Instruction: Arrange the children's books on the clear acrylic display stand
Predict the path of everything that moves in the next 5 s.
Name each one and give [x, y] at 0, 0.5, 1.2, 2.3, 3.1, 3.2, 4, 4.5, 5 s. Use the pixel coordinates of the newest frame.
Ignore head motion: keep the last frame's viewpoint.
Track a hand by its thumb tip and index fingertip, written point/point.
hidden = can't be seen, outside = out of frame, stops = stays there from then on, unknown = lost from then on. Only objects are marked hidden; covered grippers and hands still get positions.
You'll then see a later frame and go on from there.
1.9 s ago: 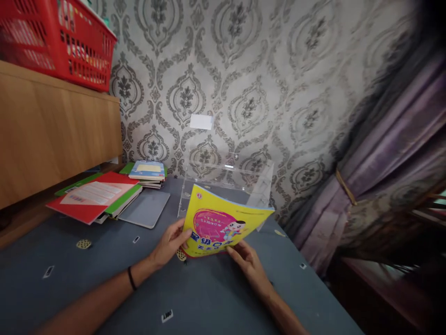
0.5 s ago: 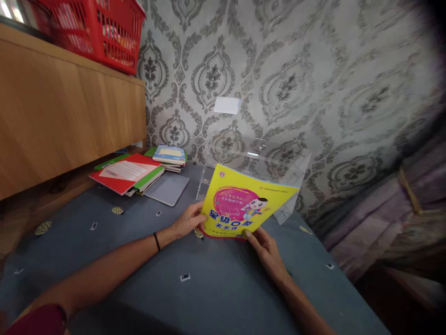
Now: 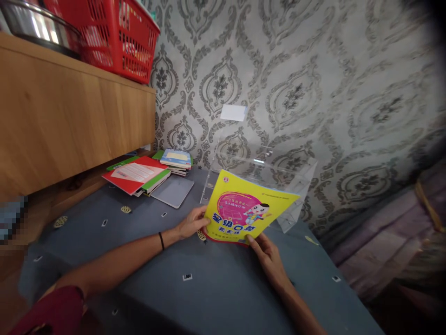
yellow math workbook: [244, 209] [245, 208] [245, 208] [245, 207] [245, 207] [246, 205] [298, 76] [272, 97] [266, 109]
left hand: [214, 222]/[219, 214] [213, 223]/[218, 215] [217, 214]/[215, 211] [214, 211]/[213, 212] [214, 204]/[211, 210] [215, 200]/[209, 208] [256, 75]/[254, 91] [245, 94]/[242, 105] [242, 105]/[239, 115]
right hand: [248, 235]/[240, 225] [247, 235]/[241, 224] [256, 235]/[251, 235] [254, 236]/[256, 241] [256, 234]/[255, 238] [258, 230]/[256, 236] [302, 110]/[309, 114] [280, 121]/[285, 123] [271, 130]/[276, 132]

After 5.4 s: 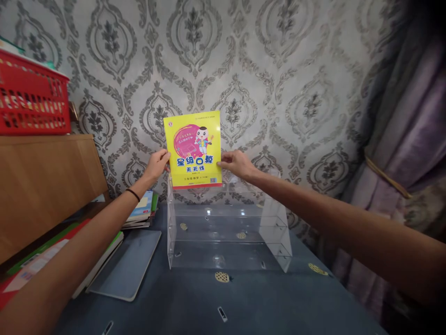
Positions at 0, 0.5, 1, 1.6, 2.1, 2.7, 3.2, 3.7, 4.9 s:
left hand: [173, 153]/[171, 159] [174, 161]/[172, 167] [176, 163]/[170, 169] [180, 166]/[178, 165] [177, 161]/[174, 166] [168, 156]/[166, 160] [107, 187]/[110, 190] [81, 246]/[80, 246] unknown
right hand: [216, 165]/[219, 165] [216, 167]/[218, 168] [214, 167]/[213, 164] [216, 172]/[216, 167] [215, 163]/[218, 163] [219, 158]/[221, 155] [215, 243]/[211, 245] outside outside

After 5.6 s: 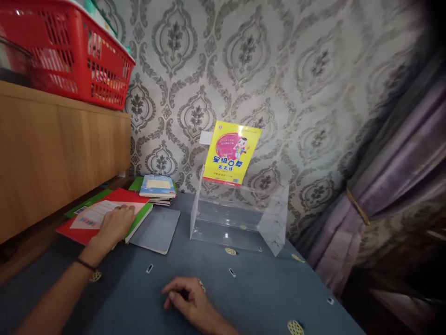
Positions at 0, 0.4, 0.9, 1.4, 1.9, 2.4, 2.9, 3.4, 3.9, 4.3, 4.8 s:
red picture puzzle book: [102, 214] [102, 214] [102, 214] [102, 214] [102, 214] [107, 216] [127, 262] [169, 273] [185, 280] [184, 290] [184, 318]
left hand: [133, 213]/[130, 212] [133, 212]/[129, 213] [133, 213]/[128, 212] [131, 214]/[128, 213] [127, 220]/[128, 219] [105, 238]/[119, 220] [119, 315]/[146, 272] [170, 293]/[172, 261] [167, 287]/[167, 262] [166, 289]/[170, 256] [176, 272]/[180, 263]
right hand: [165, 292]/[158, 293] [171, 289]/[163, 292] [169, 287]/[161, 291] [168, 287]/[161, 293] [170, 294]/[162, 304] [171, 301]/[163, 310] [183, 277]/[169, 263] [200, 259]/[188, 251] [209, 267]/[200, 260] [215, 265]/[205, 258] [221, 303]/[202, 298]

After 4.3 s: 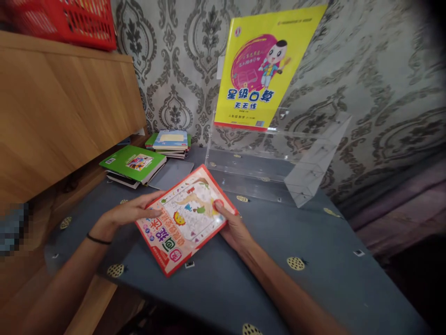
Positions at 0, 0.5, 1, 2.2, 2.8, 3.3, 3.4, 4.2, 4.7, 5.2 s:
red picture puzzle book: [186, 218] [184, 234] [212, 240] [209, 244] [209, 231] [210, 215] [210, 213] [222, 212] [205, 218] [207, 217]
left hand: [165, 213]/[176, 194] [179, 205]/[185, 200] [220, 194]/[228, 182] [189, 205]/[193, 203] [207, 213]/[215, 209] [194, 208]/[199, 199] [193, 208]/[199, 199] [189, 204]/[198, 200] stops
right hand: [215, 203]/[210, 199] [214, 229]/[202, 225] [227, 228]/[217, 231] [205, 216]/[208, 201] [213, 215]/[214, 202] [216, 217]/[214, 203] unknown

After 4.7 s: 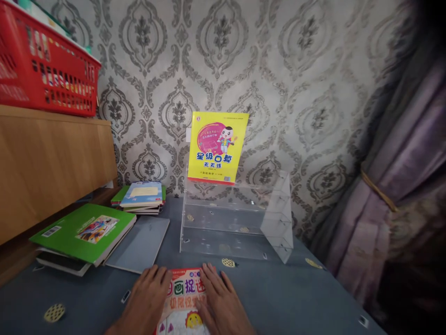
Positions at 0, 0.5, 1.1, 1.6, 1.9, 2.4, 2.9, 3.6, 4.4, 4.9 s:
red picture puzzle book: [184, 309] [186, 307] [186, 306] outside outside outside outside outside outside [189, 326]
left hand: [156, 287]/[171, 277] [156, 289]/[171, 277] [157, 291]/[171, 275] [171, 290]/[171, 276] [166, 284]/[170, 280] [162, 286]/[170, 278] [163, 288]/[171, 276] [164, 286]/[172, 276] [164, 289]/[173, 277] [170, 275]/[175, 270]
right hand: [199, 299]/[195, 271] [199, 301]/[197, 272] [201, 301]/[199, 274] [199, 299]/[198, 274] [186, 320]/[180, 301] outside outside [202, 301]/[202, 275] outside/[205, 328] outside/[203, 327]

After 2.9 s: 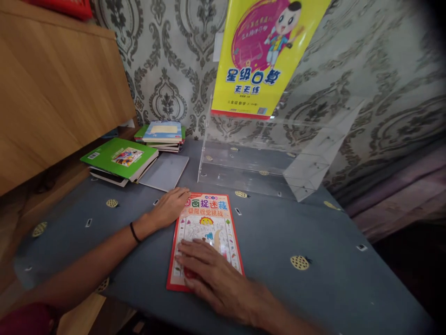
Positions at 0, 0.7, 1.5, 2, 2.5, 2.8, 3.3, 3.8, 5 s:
red picture puzzle book: [205, 238] [206, 243] [204, 238] [204, 224] [210, 220] [217, 216] [223, 228] [226, 230] [229, 233]
left hand: [185, 202]/[191, 196] [186, 201]/[192, 196] [185, 203]/[193, 197] [190, 193]/[194, 191] [203, 197]/[200, 194] [204, 188]/[206, 185] [208, 196]/[217, 199] [208, 203]/[202, 195] [223, 243]/[233, 231]
right hand: [185, 282]/[172, 261] [216, 213]/[217, 199] [217, 255]/[217, 226] [222, 241]/[215, 226] [221, 240]/[230, 214] [243, 226]/[226, 212] [250, 218]/[240, 212] [248, 221]/[242, 217] [250, 221]/[246, 213]

